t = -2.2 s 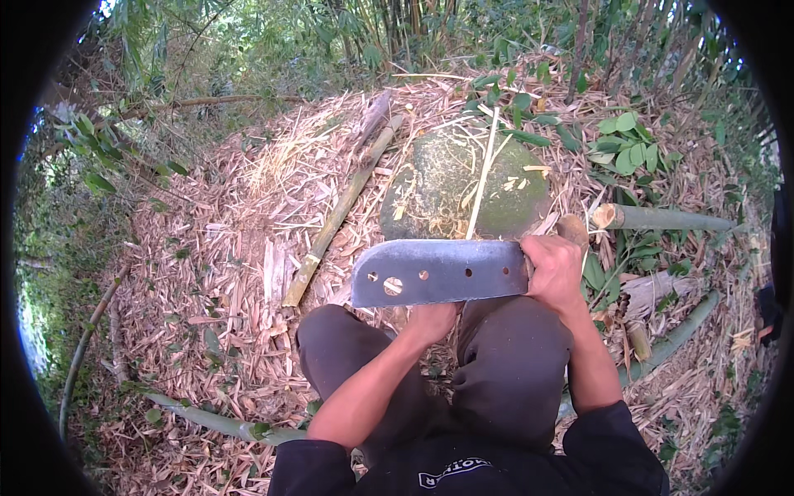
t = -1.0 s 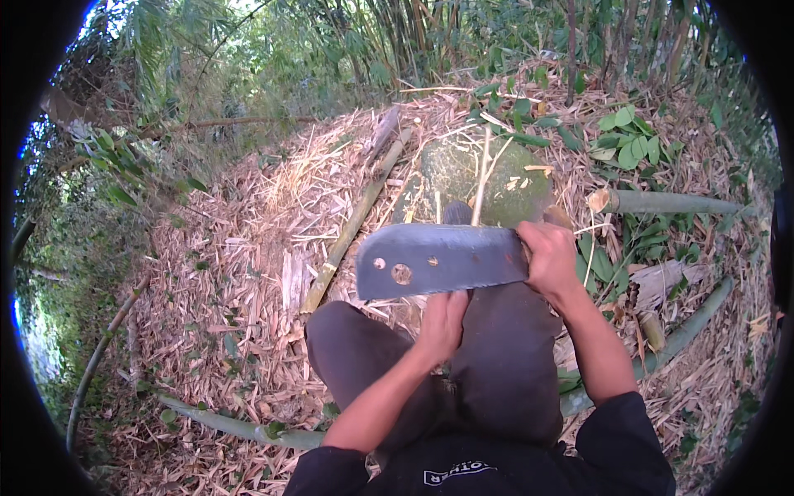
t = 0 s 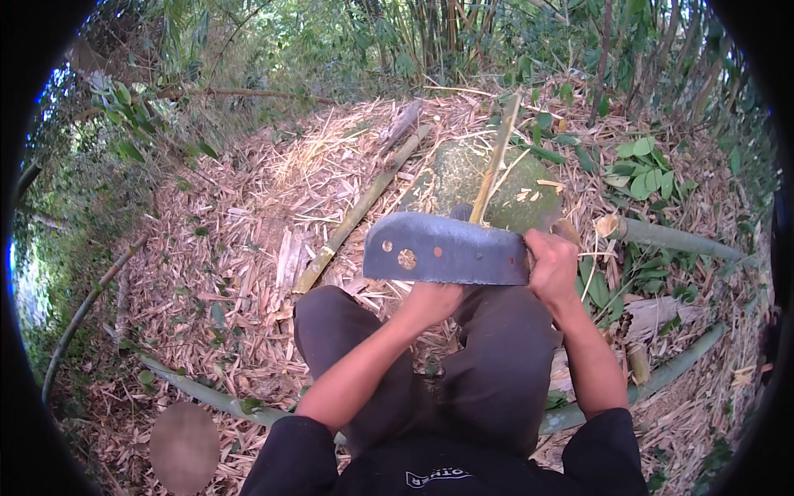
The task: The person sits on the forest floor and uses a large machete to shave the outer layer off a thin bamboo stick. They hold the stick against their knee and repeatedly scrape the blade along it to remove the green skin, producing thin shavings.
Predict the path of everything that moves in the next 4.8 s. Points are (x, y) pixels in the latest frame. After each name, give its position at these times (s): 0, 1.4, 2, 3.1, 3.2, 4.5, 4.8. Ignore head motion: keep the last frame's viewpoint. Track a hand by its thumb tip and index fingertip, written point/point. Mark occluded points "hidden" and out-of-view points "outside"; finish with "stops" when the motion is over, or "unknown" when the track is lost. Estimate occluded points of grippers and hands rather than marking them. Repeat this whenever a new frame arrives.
large machete with holes in the blade: (465, 252) (512, 99) (445, 223) (473, 161) (467, 182) (490, 122) (515, 110)
thin bamboo stick: (481, 202) (420, 215) (422, 176) (430, 228) (435, 238) (454, 244) (449, 242)
left hand: (473, 267)/(473, 254) (425, 251)/(429, 252) (416, 260)/(425, 282) (422, 263)/(431, 289) (426, 267)/(435, 293) (441, 286)/(446, 308) (447, 277)/(448, 301)
right hand: (520, 249)/(537, 252) (515, 151)/(509, 129) (497, 207)/(487, 177) (511, 193)/(514, 160) (506, 207)/(501, 171) (528, 175)/(528, 138) (511, 163)/(515, 162)

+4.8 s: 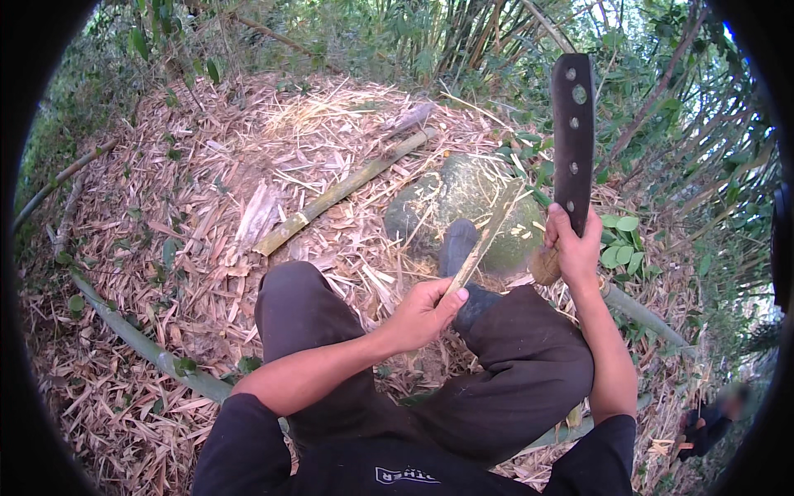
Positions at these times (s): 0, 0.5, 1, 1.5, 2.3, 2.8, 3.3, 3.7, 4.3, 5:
large machete with holes in the blade: (573, 161) (551, 147) (549, 147) (526, 150) (532, 161) (449, 237) (428, 255) (431, 266) (447, 249) (625, 183)
thin bamboo stick: (475, 255) (478, 267) (477, 271) (475, 268) (437, 243) (447, 199) (432, 212) (432, 220) (445, 207) (301, 265)
left hand: (465, 290)/(455, 312) (467, 301)/(458, 307) (470, 303)/(459, 315) (470, 297)/(459, 315) (433, 257)/(447, 252) (422, 249)/(442, 264) (427, 264)/(430, 285) (464, 300)/(452, 277) (480, 284)/(459, 266) (308, 290)/(322, 291)
right hand: (551, 204)/(552, 203) (517, 209)/(530, 200) (518, 220)/(531, 186) (514, 217)/(539, 169) (526, 217)/(529, 183) (510, 258)/(501, 213) (483, 271)/(486, 234) (484, 268)/(490, 234) (500, 259)/(507, 219) (600, 209)/(601, 216)

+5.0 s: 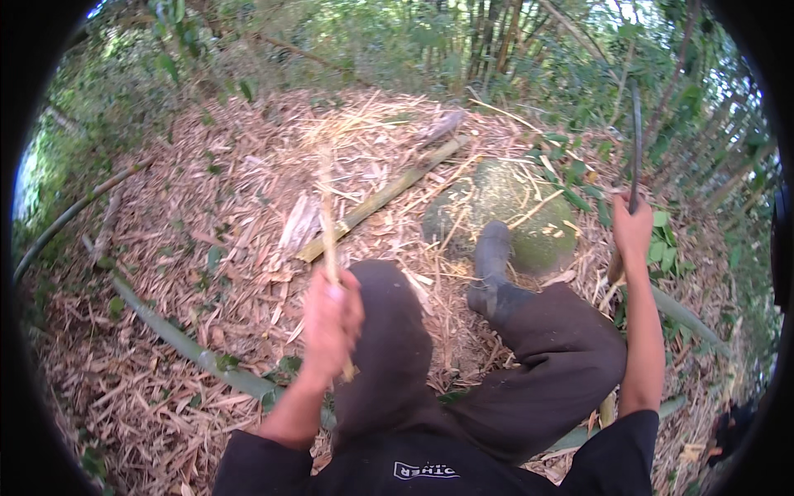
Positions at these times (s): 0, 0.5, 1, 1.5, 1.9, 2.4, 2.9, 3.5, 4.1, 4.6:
large machete with holes in the blade: (636, 167) (546, 225) (407, 220) (360, 261) (363, 269) (366, 244) (359, 245) (354, 250) (351, 244) (354, 242)
thin bamboo stick: (331, 260) (333, 244) (374, 246) (384, 220) (379, 230) (356, 293) (352, 315) (347, 285) (350, 208) (335, 320)
left hand: (337, 282)/(351, 284) (330, 261)/(344, 239) (365, 257)/(382, 251) (374, 274)/(379, 261) (366, 295)/(368, 284) (354, 309)/(357, 298) (349, 334)/(351, 311) (351, 293)/(349, 274) (343, 282)/(336, 257) (334, 343)/(329, 317)
right hand: (615, 196)/(617, 203) (544, 268)/(538, 287) (460, 253)/(471, 241) (426, 258)/(433, 242) (429, 260)/(437, 244) (428, 253)/(439, 240) (422, 255)/(429, 242) (419, 257)/(424, 242) (420, 254)/(422, 241) (413, 257)/(419, 242)

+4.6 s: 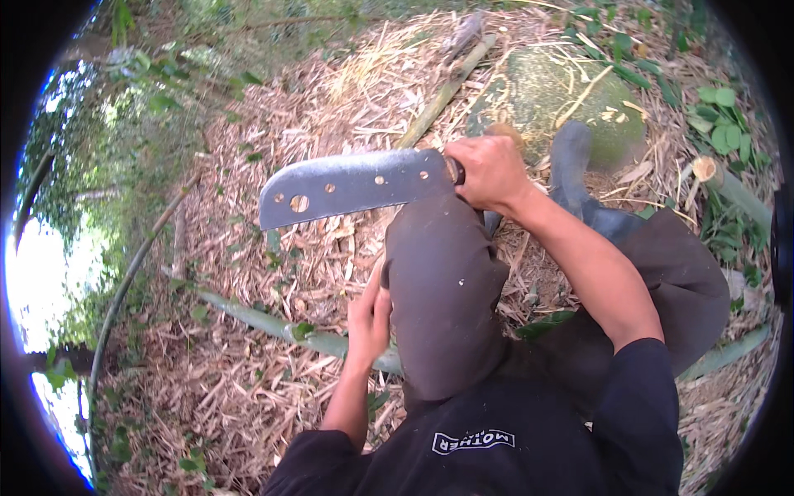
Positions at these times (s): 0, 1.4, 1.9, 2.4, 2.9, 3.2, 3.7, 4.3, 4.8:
large machete with holes in the blade: (378, 180) (392, 168) (401, 165) (383, 178) (368, 182) (376, 180) (368, 180) (370, 171) (404, 76)
thin bamboo stick: (383, 267) hidden (398, 241) (380, 259) (370, 139) (380, 221) (367, 138) (368, 209) (393, 193)
left hand: (384, 292)/(378, 264) (393, 203)/(395, 179) (398, 264)/(386, 232) (397, 269)/(398, 245) (372, 176)/(361, 150) (382, 242)/(377, 212) (370, 211)/(366, 188) (376, 220)/(362, 199) (383, 253)/(379, 217)
right hand: (452, 178)/(454, 159) (454, 160)/(462, 148) (461, 164)/(462, 150) (463, 177)/(456, 158) (451, 178)/(450, 162) (451, 174)/(451, 159) (449, 175)/(441, 156) (443, 174)/(446, 163) (423, 152)/(416, 138)

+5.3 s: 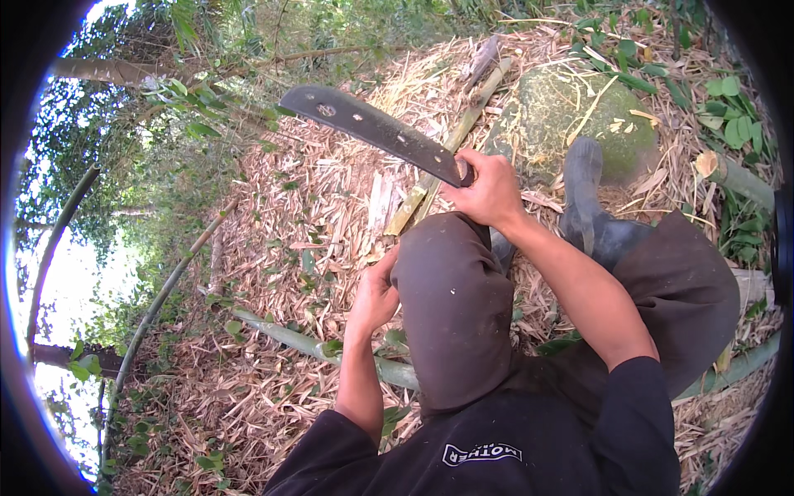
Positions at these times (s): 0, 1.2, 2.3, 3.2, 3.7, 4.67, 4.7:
large machete with holes in the blade: (397, 139) (426, 116) (398, 151) (397, 210) (406, 200) stops
thin bamboo stick: (422, 211) (269, 270) (358, 220) (417, 157) (411, 311) stops
left hand: (408, 277)/(411, 241) (270, 252)/(291, 270) (348, 209)/(358, 199) (427, 210)/(421, 195) (413, 311)/(420, 302) (412, 316)/(415, 296) (410, 325)/(413, 305)
right hand: (445, 183)/(455, 166) (447, 180)/(453, 185) (449, 184)/(457, 170) (458, 174)/(460, 174) (472, 180)/(472, 181) (461, 179)/(471, 176) (462, 179)/(471, 176)

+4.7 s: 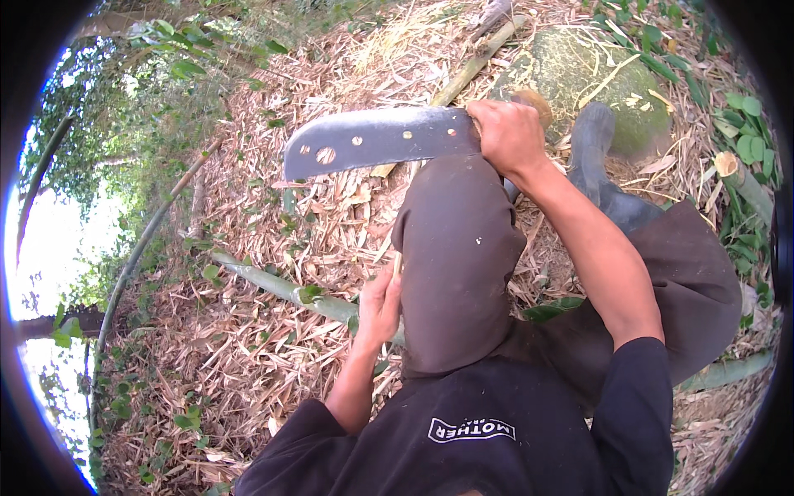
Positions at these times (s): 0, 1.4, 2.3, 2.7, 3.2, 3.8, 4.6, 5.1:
thin bamboo stick: (397, 265) (395, 102) (386, 177) (412, 96) (393, 262) (419, 92) (338, 149) (348, 171)
left hand: (395, 275)/(400, 253) (393, 175)/(393, 152) (381, 198)/(380, 173) (405, 139)/(403, 109) (379, 278)/(391, 262) (403, 164)/(409, 148) (341, 154)/(342, 151) (332, 141)/(326, 126)

